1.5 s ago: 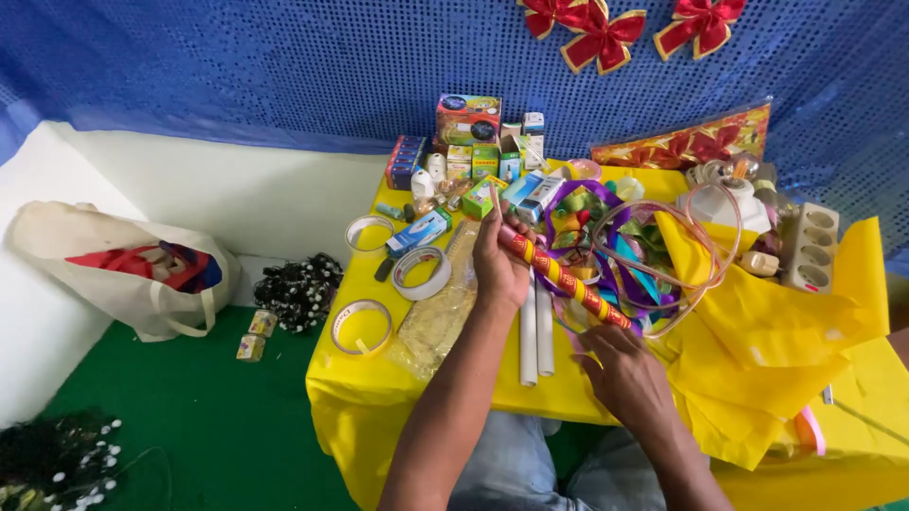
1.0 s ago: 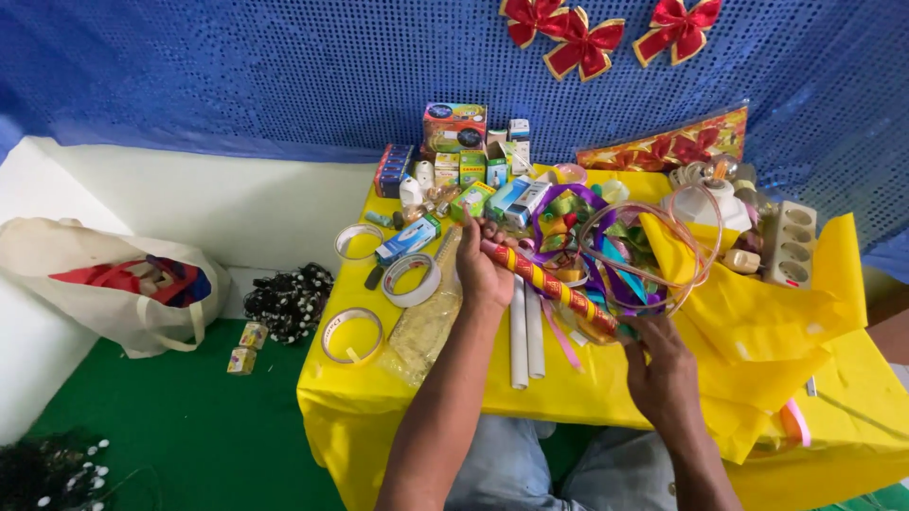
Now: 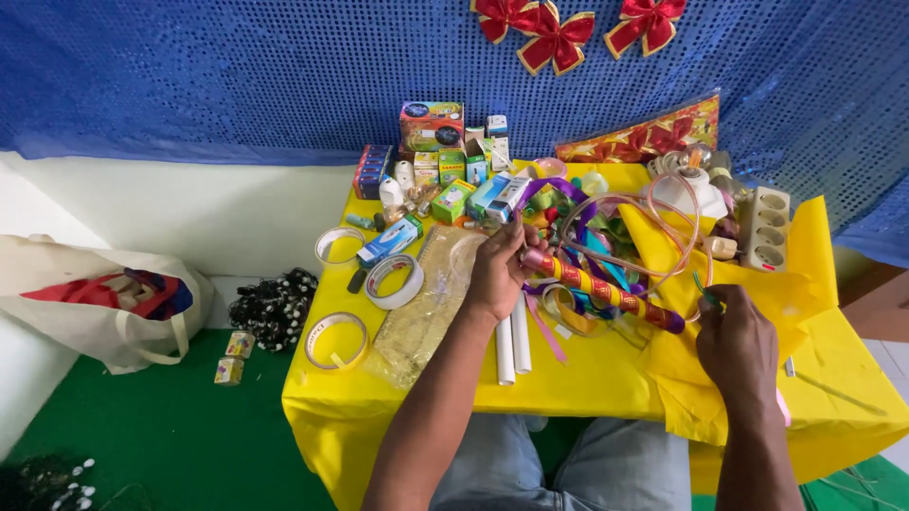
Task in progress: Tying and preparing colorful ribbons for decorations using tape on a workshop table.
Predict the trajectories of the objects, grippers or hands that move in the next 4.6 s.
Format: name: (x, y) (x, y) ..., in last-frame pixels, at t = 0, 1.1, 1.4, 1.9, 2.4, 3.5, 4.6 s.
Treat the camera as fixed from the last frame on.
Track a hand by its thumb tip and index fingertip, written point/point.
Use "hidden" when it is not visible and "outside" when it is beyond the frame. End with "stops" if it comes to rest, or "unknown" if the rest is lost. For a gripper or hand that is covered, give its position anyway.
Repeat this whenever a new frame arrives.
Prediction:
small green bulb socket: (709, 302) (579, 272) (572, 279) (567, 279) (563, 276) (551, 285) (567, 263)
left hand: (517, 228)/(530, 230) (545, 248)/(537, 245) (548, 251)/(545, 244) (556, 256)/(553, 246) (561, 259)/(551, 246) (556, 255)/(545, 239) (541, 243)/(539, 235)
right hand: (707, 303)/(710, 293) (586, 274)/(577, 260) (580, 278)/(567, 266) (574, 278)/(568, 265) (566, 278)/(563, 264) (568, 243)/(571, 232) (580, 229)/(575, 228)

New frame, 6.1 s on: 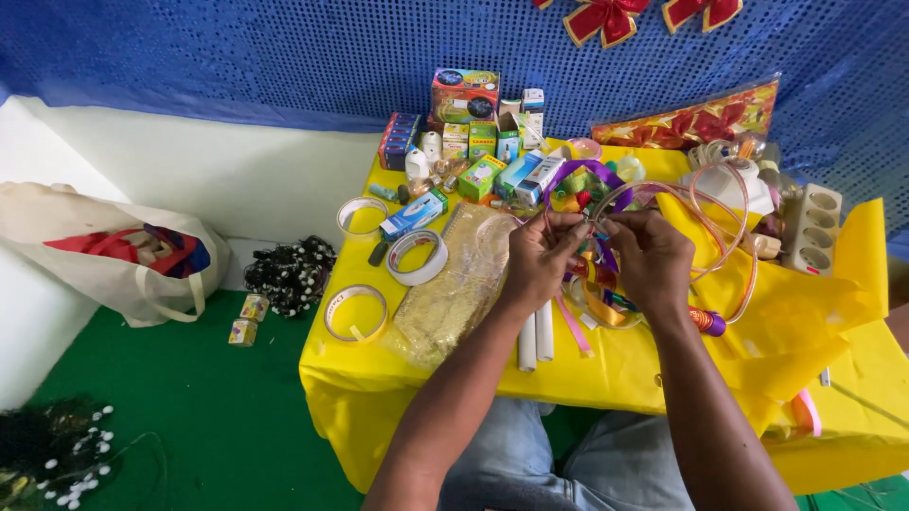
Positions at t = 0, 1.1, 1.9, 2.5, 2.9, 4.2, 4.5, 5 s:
left hand: (587, 231)/(584, 223) (592, 237)/(586, 228) (589, 243)/(587, 231) (590, 245)/(590, 232) (590, 247)/(589, 233) (596, 255)/(603, 243) stops
right hand: (613, 224)/(611, 218) (605, 229)/(603, 225) (609, 228)/(597, 230) (608, 234)/(601, 221) (606, 232)/(593, 226) (616, 243)/(606, 265) (628, 237)/(621, 251) (612, 249)/(606, 248)

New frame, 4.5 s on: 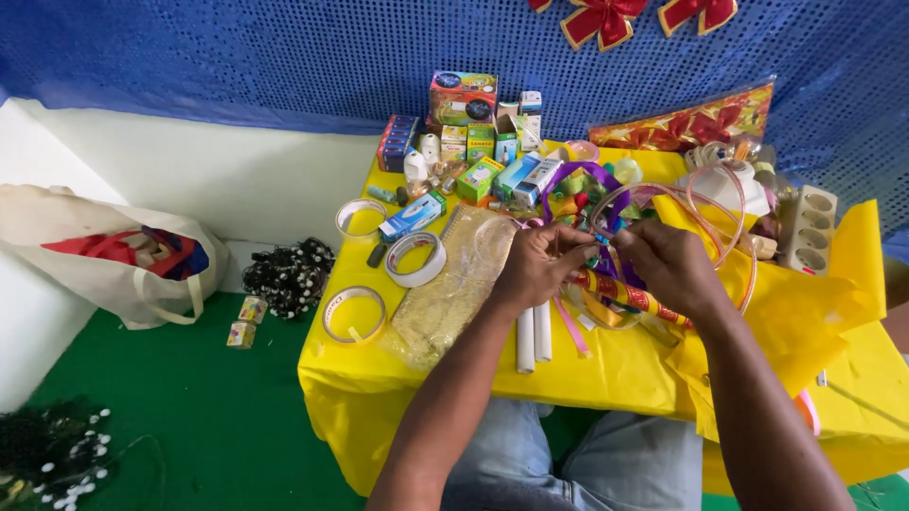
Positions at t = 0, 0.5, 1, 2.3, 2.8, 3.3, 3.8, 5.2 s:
left hand: (593, 253)/(594, 241) (594, 257)/(598, 243) (594, 254)/(599, 241) (596, 259)/(601, 247) (597, 260)/(602, 246) (598, 256)/(602, 246) (597, 259)/(608, 246) (570, 252)/(576, 237)
right hand: (627, 239)/(620, 252) (611, 250)/(605, 249) (612, 242)/(609, 259) (611, 249)/(612, 264) (606, 244)/(606, 244) (618, 245)/(615, 265) (609, 249)/(608, 249) (687, 207)/(654, 226)

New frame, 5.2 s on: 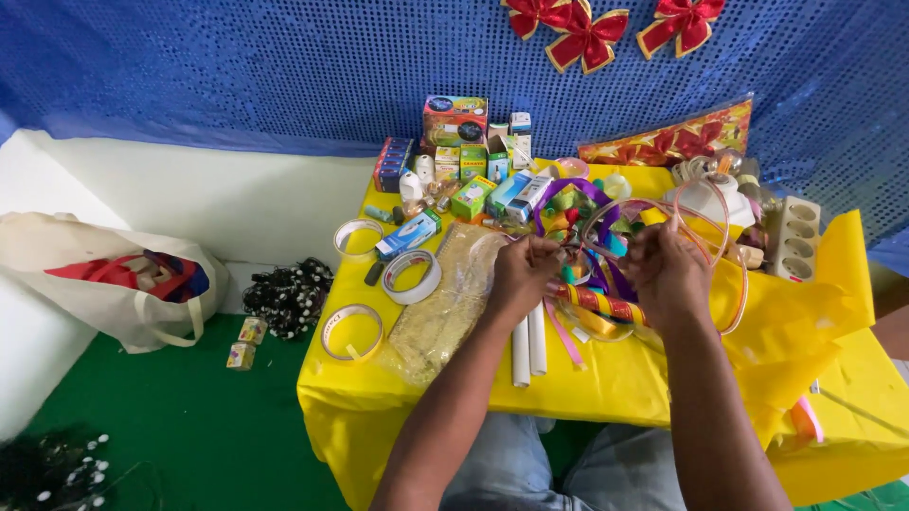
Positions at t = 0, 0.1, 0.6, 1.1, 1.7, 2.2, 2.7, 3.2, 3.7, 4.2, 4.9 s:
small green bulb socket: (568, 274) (565, 272) (567, 270) (552, 270) (541, 272) (548, 274) (554, 277) (558, 284) (555, 287) (562, 295) (558, 294)
left hand: (561, 266)/(566, 251) (561, 266)/(566, 253) (561, 264)/(562, 254) (547, 273)/(548, 263) (535, 281)/(526, 274) (539, 275)/(546, 264) (538, 280)/(560, 260) (551, 273)/(558, 267) (549, 284)/(559, 273) stops
right hand: (672, 220)/(641, 238) (678, 223)/(650, 241) (569, 279)/(570, 258) (572, 272)/(572, 260) (574, 275)/(571, 267) (574, 277)/(570, 266) (571, 281)/(570, 271) (570, 278)/(569, 267) (571, 281)/(566, 272) (569, 281)/(567, 273) (562, 284)/(563, 273)

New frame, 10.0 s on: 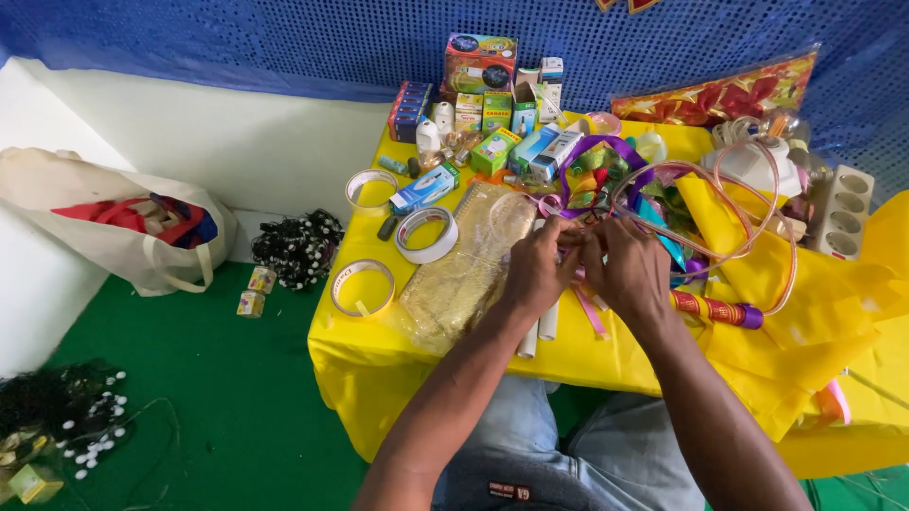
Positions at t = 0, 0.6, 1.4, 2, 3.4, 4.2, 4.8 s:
left hand: (582, 252)/(579, 230) (593, 255)/(594, 250) (585, 256)/(590, 244) (584, 249)/(580, 201) (581, 254)/(578, 197) (587, 250)/(588, 206) (587, 257)/(591, 205)
right hand: (591, 240)/(597, 243) (596, 250)/(585, 245) (595, 252)/(598, 256) (596, 241)/(595, 265) (602, 244)/(590, 247) (603, 248)/(609, 274) (592, 253)/(590, 253)

